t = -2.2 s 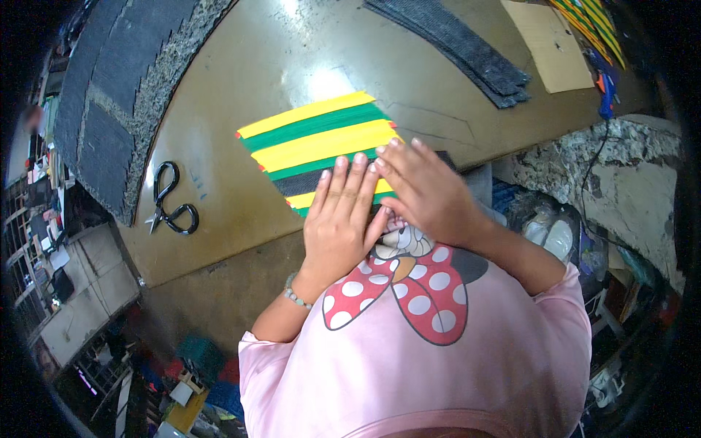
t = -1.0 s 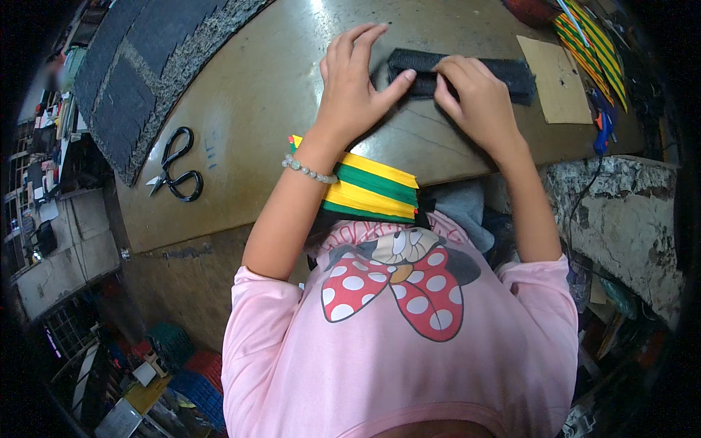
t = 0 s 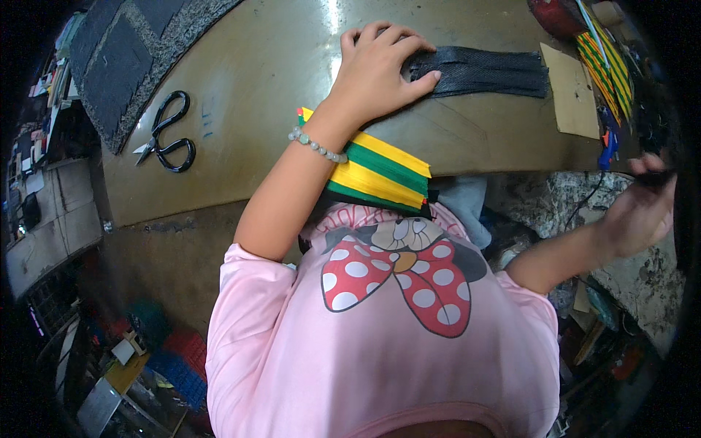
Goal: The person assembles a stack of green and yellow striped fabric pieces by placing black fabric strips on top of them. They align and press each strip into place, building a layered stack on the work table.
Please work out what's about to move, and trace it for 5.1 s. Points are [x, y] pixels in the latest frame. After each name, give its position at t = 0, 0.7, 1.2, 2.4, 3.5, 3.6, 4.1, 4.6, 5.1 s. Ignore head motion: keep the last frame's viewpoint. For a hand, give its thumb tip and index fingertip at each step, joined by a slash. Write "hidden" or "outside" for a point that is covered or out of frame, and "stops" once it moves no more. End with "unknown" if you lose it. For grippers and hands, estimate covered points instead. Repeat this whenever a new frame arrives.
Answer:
green and yellow striped fabric panel: [372, 170] [364, 149] [349, 150] [367, 155] [354, 159] [354, 159] [353, 160] [352, 162] [355, 156]
black fabric strip: [653, 177] [460, 128] [359, 177] [406, 86] [355, 146] [355, 146] [355, 147] [354, 147] [361, 152]
left hand: [436, 79]/[425, 53] [320, 158]/[314, 126] [329, 167]/[308, 115] [323, 174]/[313, 128] [322, 173]/[308, 125] unknown
right hand: [667, 179]/[654, 157] [490, 86]/[484, 88] [357, 168]/[371, 175] [407, 81]/[408, 82] [334, 143]/[348, 149] [333, 143]/[348, 149] [334, 144]/[349, 149] [332, 146]/[347, 151] [381, 154]/[400, 157]

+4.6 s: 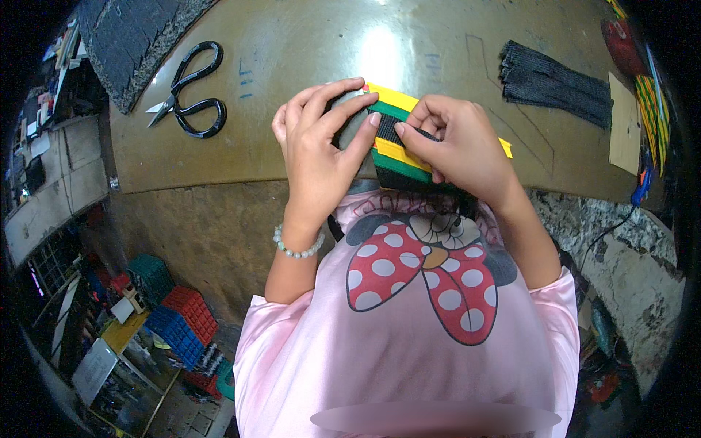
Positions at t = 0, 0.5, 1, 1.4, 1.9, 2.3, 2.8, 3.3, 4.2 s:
green and yellow striped fabric panel: [416, 151] [422, 146] [420, 148] [418, 148] [404, 140] [418, 144] [412, 141] [410, 142] [417, 147]
left hand: [373, 122]/[371, 102] [371, 121]/[375, 106] [364, 134]/[395, 127] [366, 130]/[394, 128] [366, 130]/[387, 99] [408, 165]/[407, 114] [412, 175]/[431, 134] [407, 169]/[432, 132] [436, 188]/[452, 139]
right hand: [399, 131]/[413, 138] [451, 150]/[467, 156] [446, 156]/[461, 157] [445, 148]/[460, 153] [427, 133]/[445, 137] [453, 141]/[470, 144] [455, 143]/[470, 151] [455, 144]/[471, 151] [487, 162]/[500, 170]

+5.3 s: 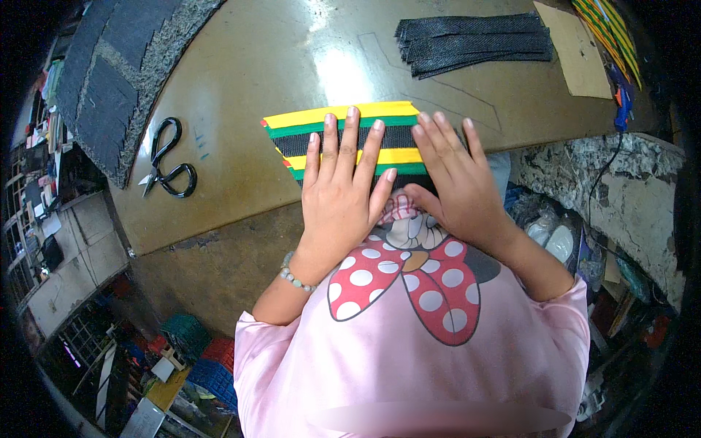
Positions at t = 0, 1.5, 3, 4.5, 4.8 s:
green and yellow striped fabric panel: [356, 148] [281, 72] [311, 101] stops
black fabric strip: [364, 139] [282, 145] [325, 147] stops
black fabric strip: hidden hidden [367, 201] [328, 168] [347, 161]
left hand: [388, 172]/[377, 123] [253, 149]/[251, 129] [343, 202]/[339, 204] [303, 183]/[289, 174] [317, 201]/[319, 168]

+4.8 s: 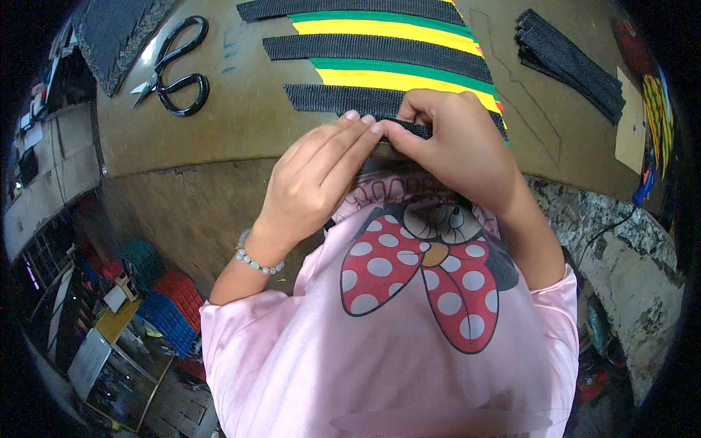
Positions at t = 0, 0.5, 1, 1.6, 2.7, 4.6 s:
black fabric strip: [407, 129] [420, 140] [416, 143] [410, 137] [444, 145] [472, 148]
left hand: [355, 161]/[375, 126] [366, 156]/[383, 121] [371, 170]/[379, 131] [377, 162]/[378, 125] [418, 177]/[429, 133] [436, 156]/[447, 128]
right hand: [388, 127]/[407, 125] [451, 140]/[472, 145] [449, 143]/[471, 145] [441, 137]/[464, 137] [482, 143]/[499, 152] [505, 171]/[515, 171]

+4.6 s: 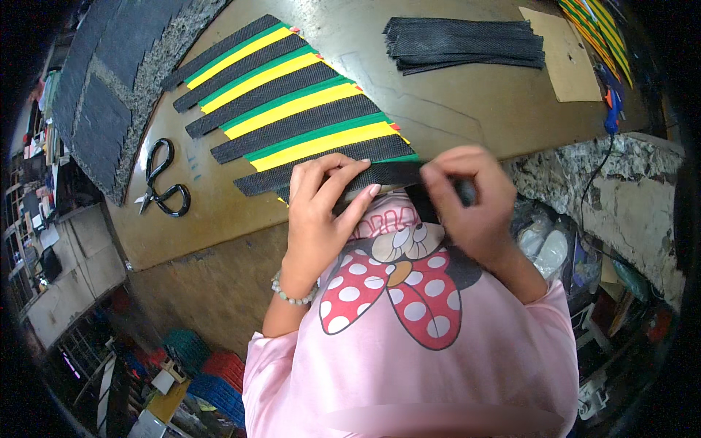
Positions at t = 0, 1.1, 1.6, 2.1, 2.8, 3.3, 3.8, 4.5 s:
black fabric strip: [389, 173] [370, 175] [376, 174] stops
black fabric strip: hidden hidden hidden [433, 33] [425, 25] [586, 59] [338, 184] [314, 146]
left hand: [368, 191]/[363, 166] [349, 213]/[350, 191] [309, 186]/[308, 170] [381, 133]/[384, 104] [408, 50]/[405, 32] [415, 52]/[411, 33] [302, 195]/[298, 194] [260, 164]/[233, 148]
right hand: [423, 181]/[432, 176] [375, 220]/[363, 194] [442, 56]/[433, 39] [426, 39]/[428, 30] [432, 48]/[427, 27] [626, 66]/[618, 56] [367, 190]/[371, 167] [351, 140]/[367, 132]

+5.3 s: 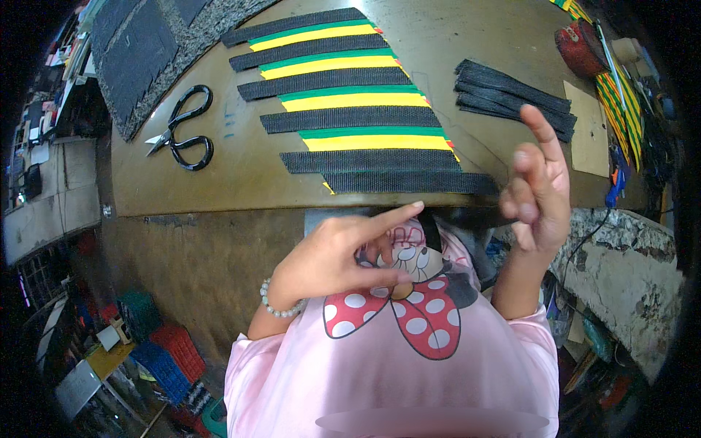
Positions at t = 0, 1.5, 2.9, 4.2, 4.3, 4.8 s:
black fabric strip: hidden [356, 146] [356, 147] [389, 146] stops
left hand: [390, 277]/[413, 204] [308, 151]/[298, 148] [309, 160]/[313, 142] [376, 189]/[372, 138] [376, 193]/[374, 143] [394, 184]/[377, 131]
right hand: [556, 162]/[524, 112] [380, 141]/[394, 143] [384, 141]/[400, 142] [418, 137]/[446, 140] [417, 139]/[445, 143] [411, 140]/[442, 142]

